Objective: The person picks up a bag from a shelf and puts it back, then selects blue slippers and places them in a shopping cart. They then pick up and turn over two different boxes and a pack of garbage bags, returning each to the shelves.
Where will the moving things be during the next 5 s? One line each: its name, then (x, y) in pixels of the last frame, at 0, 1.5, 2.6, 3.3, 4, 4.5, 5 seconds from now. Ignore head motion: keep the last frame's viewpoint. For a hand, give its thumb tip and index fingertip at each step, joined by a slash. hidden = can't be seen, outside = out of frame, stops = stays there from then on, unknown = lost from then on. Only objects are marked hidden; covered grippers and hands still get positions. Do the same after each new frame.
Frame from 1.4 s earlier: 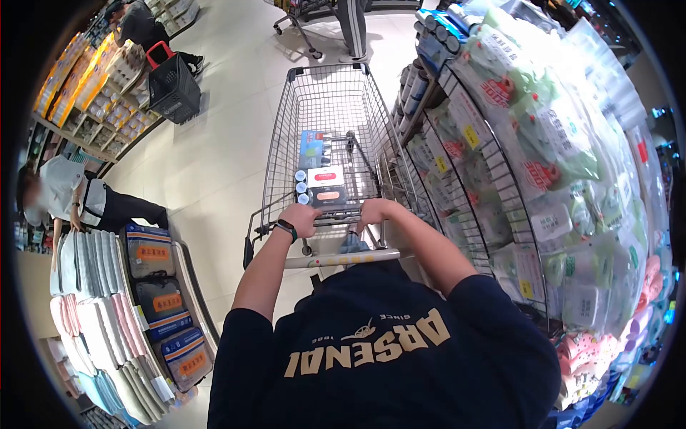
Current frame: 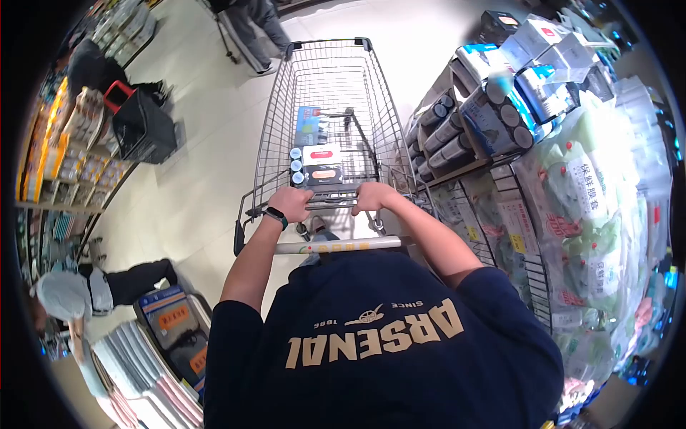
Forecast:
wire shopping cart: (328, 139) (343, 49) (373, 18) (405, 21) (418, 29) (428, 34) (428, 34)
blue three-roll pack of garbage bags: (297, 166) (297, 166) (297, 166) (297, 166) (297, 166) (387, 52) (412, 29)
left hand: (305, 206)/(307, 200) (301, 86)/(304, 79) (333, 33)/(335, 31) (363, 23)/(367, 23) (391, 29)/(385, 30) (382, 59)/(380, 51) (402, 30)/(408, 27)
right hand: (355, 215)/(364, 204) (337, 96)/(348, 98) (356, 44)/(367, 48) (379, 37)/(388, 43) (398, 28)/(403, 41) (395, 49)/(394, 45) (415, 31)/(426, 30)

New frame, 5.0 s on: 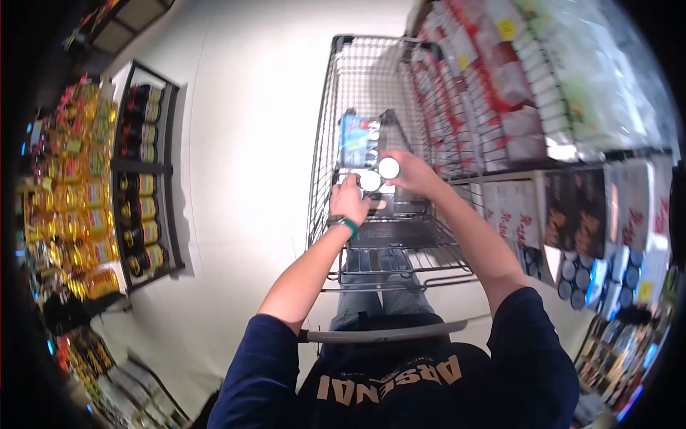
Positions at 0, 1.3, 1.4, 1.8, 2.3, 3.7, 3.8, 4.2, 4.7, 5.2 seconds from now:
blue three-roll pack of garbage bags: (371, 180) (559, 301) (560, 306) (563, 325) (547, 337) (566, 321) (566, 321) (572, 319) (573, 293) (590, 256)
left hand: (367, 200)/(357, 179) (577, 370)/(575, 336) (576, 372)/(578, 334) outside/(597, 366) (554, 413)/(605, 383) (567, 386)/(601, 341) (568, 386)/(602, 343) (571, 375)/(605, 349) (594, 319)/(605, 293) (605, 285)/(613, 270)
right hand: (390, 187)/(385, 157) (583, 364)/(572, 341) (585, 369)/(575, 344) (584, 358)/(567, 358) (547, 365)/(526, 395) (583, 374)/(581, 349) (581, 374)/(583, 347) (557, 378)/(587, 347) (573, 364)/(590, 339) (586, 309)/(606, 304)

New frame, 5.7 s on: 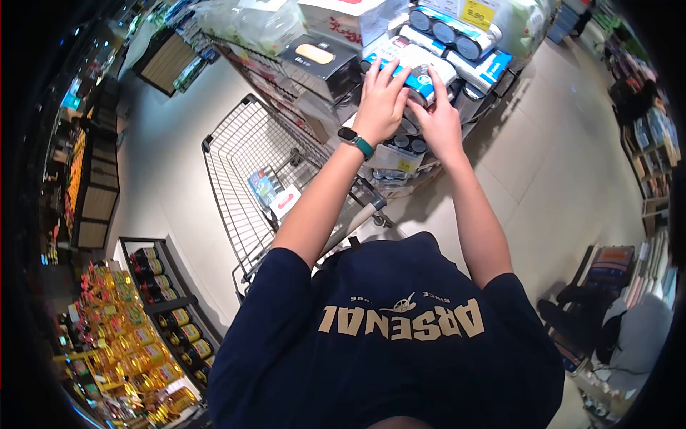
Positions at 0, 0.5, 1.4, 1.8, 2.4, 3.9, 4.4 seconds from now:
black box of garbage bags: hidden (258, 219) (292, 214) (295, 216) (270, 194) (296, 146) (300, 159)
left hand: (407, 92)/(408, 69) (364, 146)/(365, 130) (292, 218)/(284, 225) (295, 220)/(289, 230) (266, 205)/(265, 212) (226, 190)/(269, 156) (248, 227)/(239, 145)
right hand: (410, 100)/(431, 71) (379, 122)/(397, 93) (303, 204)/(312, 200) (307, 215)/(315, 211) (289, 196)/(289, 181) (357, 186)/(373, 85) (369, 186)/(389, 85)

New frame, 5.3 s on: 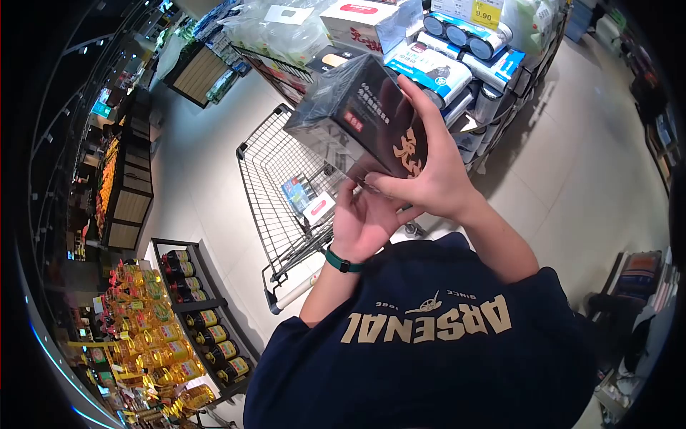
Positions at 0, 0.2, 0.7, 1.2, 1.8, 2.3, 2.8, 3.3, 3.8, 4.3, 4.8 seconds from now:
black box of garbage bags: (359, 123) (372, 126) (347, 147) (347, 145) (348, 142) (303, 49) (320, 45) (316, 49) (310, 60) stops
left hand: (352, 174)/(388, 156) (341, 174)/(360, 153) (369, 186)/(308, 162) (379, 185)/(373, 189) (304, 159)/(311, 140) (256, 48)/(285, 46) (288, 38)/(308, 37) (287, 42)/(306, 38) (296, 110)/(302, 107) (295, 222)/(293, 220) (312, 219)/(307, 205)
right hand: (378, 180)/(403, 79) (381, 181)/(391, 95) (383, 185)/(372, 110) (383, 192)/(391, 112) (385, 197)/(399, 107) (346, 87)/(381, 24) (341, 71)/(360, 29) (344, 80)/(356, 32) (337, 135)/(334, 108) (320, 197)/(315, 191) (331, 202)/(317, 191)

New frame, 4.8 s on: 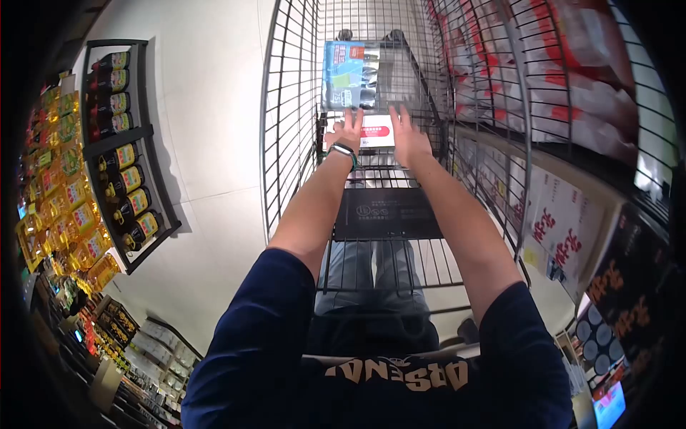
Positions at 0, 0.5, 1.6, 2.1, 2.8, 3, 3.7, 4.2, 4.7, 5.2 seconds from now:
white box of garbage bags with red lettering: (367, 131) (376, 132) outside outside outside outside outside outside outside outside
left hand: (352, 138)/(358, 109) (358, 147)/(368, 112) outside outside unknown
right hand: (406, 149)/(395, 111) (405, 151)/(400, 114) outside outside outside outside outside outside outside outside

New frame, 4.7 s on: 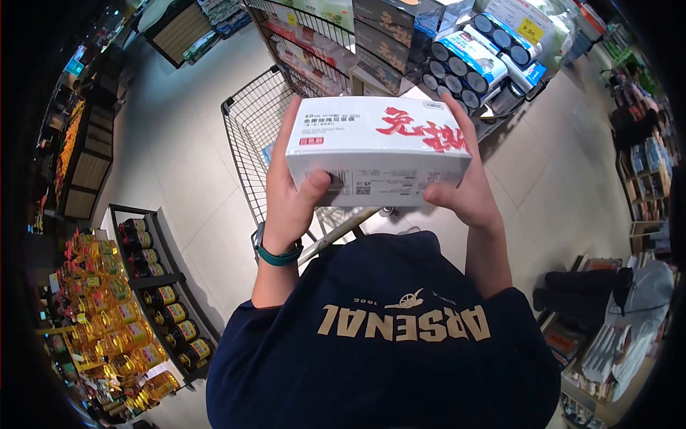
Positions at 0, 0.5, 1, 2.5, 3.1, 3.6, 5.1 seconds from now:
white box of garbage bags with red lettering: (377, 150) (370, 155) (360, 161) (372, 134) (375, 132) (377, 135) (380, 136)
left hand: (333, 180)/(299, 107) (311, 144)/(307, 114) (361, 186)/(369, 130) (316, 138)/(303, 96) (322, 141)/(305, 94) (324, 149)/(307, 97) (321, 128)/(363, 130)
right hand: (417, 198)/(448, 99) (419, 150)/(422, 108) (364, 200)/(382, 101) (428, 139)/(432, 103) (438, 132)/(431, 107) (443, 132)/(434, 111) (424, 151)/(435, 97)

